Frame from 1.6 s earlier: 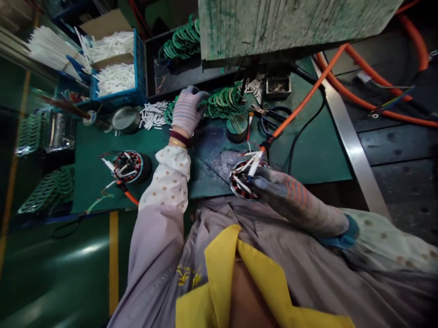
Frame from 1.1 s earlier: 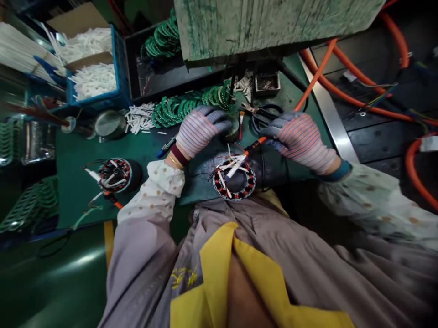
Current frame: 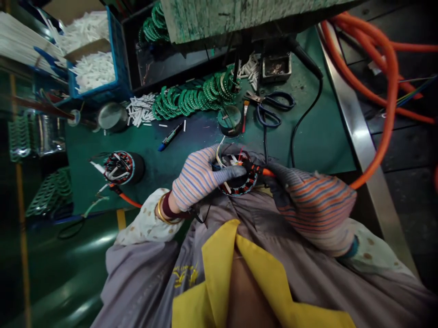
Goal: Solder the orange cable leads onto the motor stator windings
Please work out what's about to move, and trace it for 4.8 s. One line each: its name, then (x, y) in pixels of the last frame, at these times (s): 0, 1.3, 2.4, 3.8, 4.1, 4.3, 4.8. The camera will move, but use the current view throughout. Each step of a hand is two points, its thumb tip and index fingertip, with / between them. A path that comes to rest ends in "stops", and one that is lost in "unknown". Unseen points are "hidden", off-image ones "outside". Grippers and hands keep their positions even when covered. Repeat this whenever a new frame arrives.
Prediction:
motor stator with orange cable: (236, 172) (235, 172) (237, 172) (228, 164) stops
black soldering iron: (303, 56) (303, 56) (303, 56) hidden (315, 73) (260, 147) (255, 129)
left hand: (254, 168)/(242, 157) (235, 122)/(224, 125) (248, 161)/(242, 158) (230, 146)/(233, 140) (239, 134)/(226, 135) (238, 128)/(226, 133) (233, 123)/(228, 129)
right hand: (269, 176)/(261, 159) (234, 136)/(231, 142) (245, 177)/(240, 171) unknown

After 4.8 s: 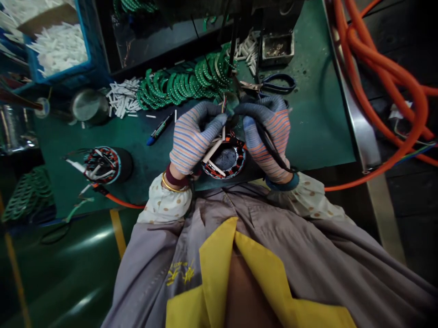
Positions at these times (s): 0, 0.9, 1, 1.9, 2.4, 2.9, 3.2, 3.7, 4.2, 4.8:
black soldering iron: (255, 118) (258, 148) (258, 148) (260, 146) (261, 144) (273, 136) (275, 132) (250, 117) (261, 139) (263, 136)
left hand: (230, 111)/(224, 119) (225, 123)/(218, 120) (226, 124)/(216, 119) (222, 115)/(217, 119) (223, 121)/(214, 119) (221, 119)/(213, 119) (223, 118)/(215, 119) (224, 119)/(220, 118) (222, 116)/(218, 118) (224, 112)/(216, 116)
right hand: (243, 120)/(231, 112) (242, 156)/(238, 153) (241, 157)/(239, 154) unknown

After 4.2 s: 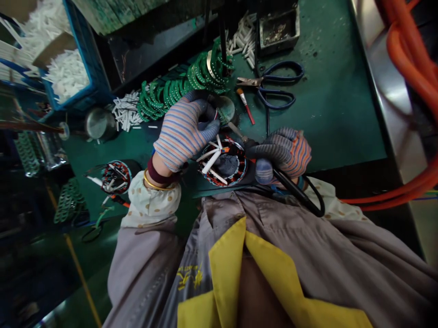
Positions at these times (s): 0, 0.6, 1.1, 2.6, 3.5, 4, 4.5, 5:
black soldering iron: (259, 150) (261, 147) (261, 144) (258, 139) (262, 135) (258, 140) (257, 139) (261, 139)
left hand: (219, 122)/(217, 123) (221, 118)/(214, 121) (220, 123)/(213, 121) (216, 121)/(214, 119) (217, 113)/(212, 122) (220, 118)/(217, 107) (216, 121)/(211, 114) (216, 118)/(210, 116)
right hand: (246, 166)/(240, 156) (252, 161)/(241, 152) (251, 161)/(238, 153) (249, 159)/(240, 147) (252, 155)/(239, 148) (235, 156)/(238, 150) (250, 153)/(238, 148) (243, 151)/(238, 149)

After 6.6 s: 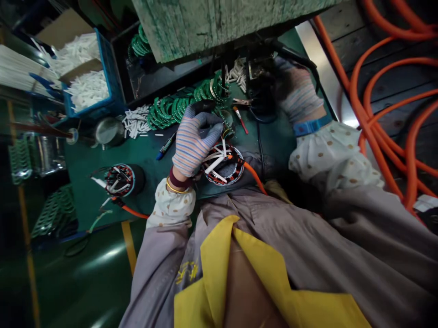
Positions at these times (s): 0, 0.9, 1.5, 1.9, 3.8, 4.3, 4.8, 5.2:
motor stator with orange cable: hidden hidden hidden hidden hidden hidden outside (383, 51)
blue-handled scissors: (259, 104) (259, 107) (265, 122) (273, 118) stops
blue and black marker pen: (166, 147) (166, 147) (166, 147) (176, 139) (155, 155) stops
left hand: (219, 126)/(216, 128) (222, 117)/(222, 105) (210, 116)/(211, 103) (180, 144)/(175, 140) (188, 96)/(196, 91) (199, 126)/(218, 126) unknown

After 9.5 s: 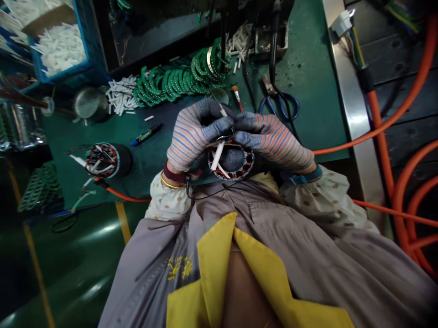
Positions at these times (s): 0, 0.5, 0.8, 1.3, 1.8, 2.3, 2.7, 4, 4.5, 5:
motor stator with orange cable: (231, 159) (233, 159) (231, 157) (231, 157) (233, 159) (234, 160) (233, 161) (224, 157) (217, 154) (210, 151)
black soldering iron: (274, 36) (274, 36) (274, 36) (274, 36) (320, 42) (251, 116) (248, 112) (248, 147) (228, 132) (222, 116)
small red-handled brush: (237, 97) (236, 96) (222, 102) (243, 81) stops
left hand: (235, 119)/(223, 121) (231, 130)/(224, 119) (211, 110)/(205, 94) (217, 106)/(215, 97) (238, 118)/(228, 125) (236, 117)/(229, 123) (229, 116)/(222, 126) (222, 122)/(207, 123) unknown
right hand: (229, 142)/(225, 138) (223, 112)/(244, 103) (217, 121)/(225, 108) (242, 111)/(248, 103) (286, 52)/(276, 48) (243, 131)/(232, 114) (240, 126)/(230, 111) (242, 162)/(234, 152) (218, 129)/(214, 121) (217, 112)/(208, 103)

